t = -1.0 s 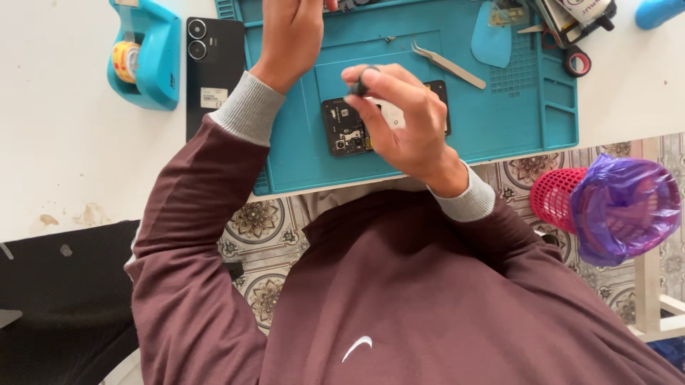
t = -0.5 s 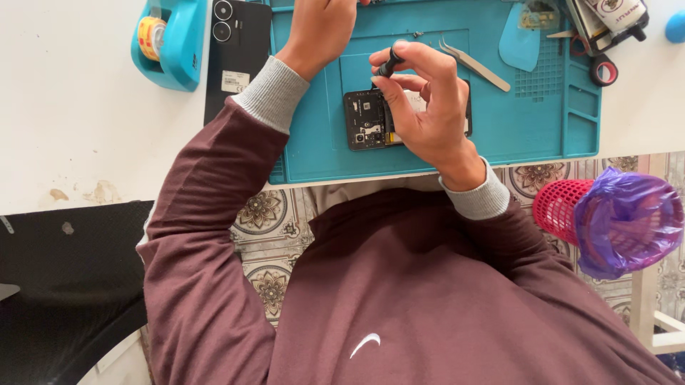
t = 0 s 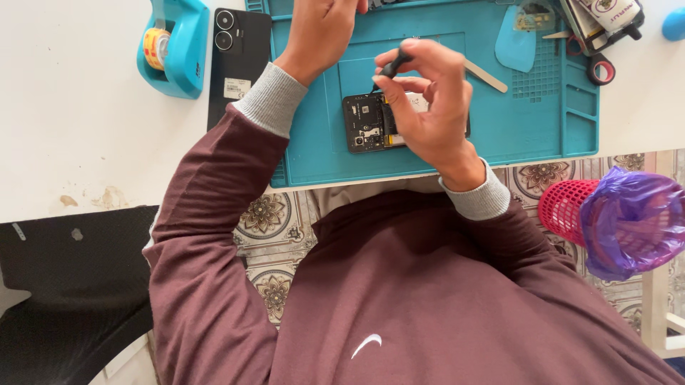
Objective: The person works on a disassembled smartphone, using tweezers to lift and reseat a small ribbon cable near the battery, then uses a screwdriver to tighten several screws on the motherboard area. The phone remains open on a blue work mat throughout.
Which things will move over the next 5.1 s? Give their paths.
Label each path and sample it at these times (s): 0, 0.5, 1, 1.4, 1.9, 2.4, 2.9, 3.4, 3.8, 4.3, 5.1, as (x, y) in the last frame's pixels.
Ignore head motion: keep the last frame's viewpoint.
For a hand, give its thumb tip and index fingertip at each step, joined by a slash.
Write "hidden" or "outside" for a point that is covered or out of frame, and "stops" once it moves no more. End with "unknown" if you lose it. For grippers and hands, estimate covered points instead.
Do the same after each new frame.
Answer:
gray precision screwdriver: (393, 66) (500, 46) (489, 53) (486, 60) (467, 70) (396, 77) (390, 74) (385, 79) (376, 83) (368, 82) (373, 93)
left hand: outside/(360, 12) (415, 104)/(417, 78) (427, 101)/(417, 85) (427, 100)/(416, 87) (419, 71)/(421, 59) outside/(388, 11) (386, 4)/(390, 23) (389, 3)/(390, 22) (388, 4)/(388, 23) (395, 5)/(393, 23) (422, 47)/(414, 36)
right hand: (380, 78)/(414, 42) (476, 44)/(543, 19) (466, 55)/(531, 36) (462, 64)/(526, 40) (445, 80)/(500, 33) (379, 89)/(410, 60) (373, 87)/(400, 54) (377, 94)/(393, 56) (364, 115)/(379, 65) (363, 117)/(374, 79) (377, 113)/(374, 93)

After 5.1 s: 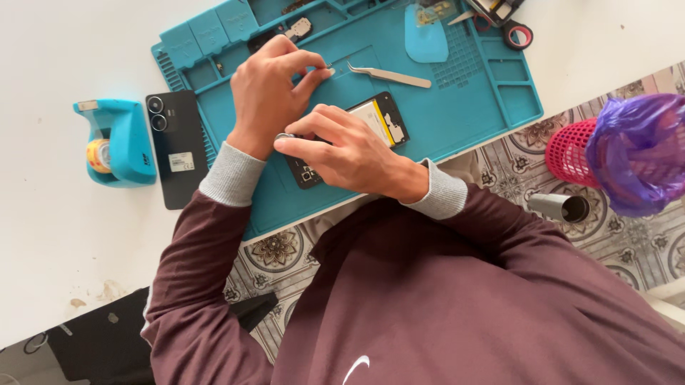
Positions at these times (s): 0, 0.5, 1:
gray precision screwdriver: (286, 137) (340, 94) (368, 66)
left hand: (330, 74)/(320, 67) (304, 61)/(291, 69) (313, 65)/(319, 82)
right hand: (302, 149)/(280, 141) (332, 107)/(345, 87) (359, 79)/(411, 57)

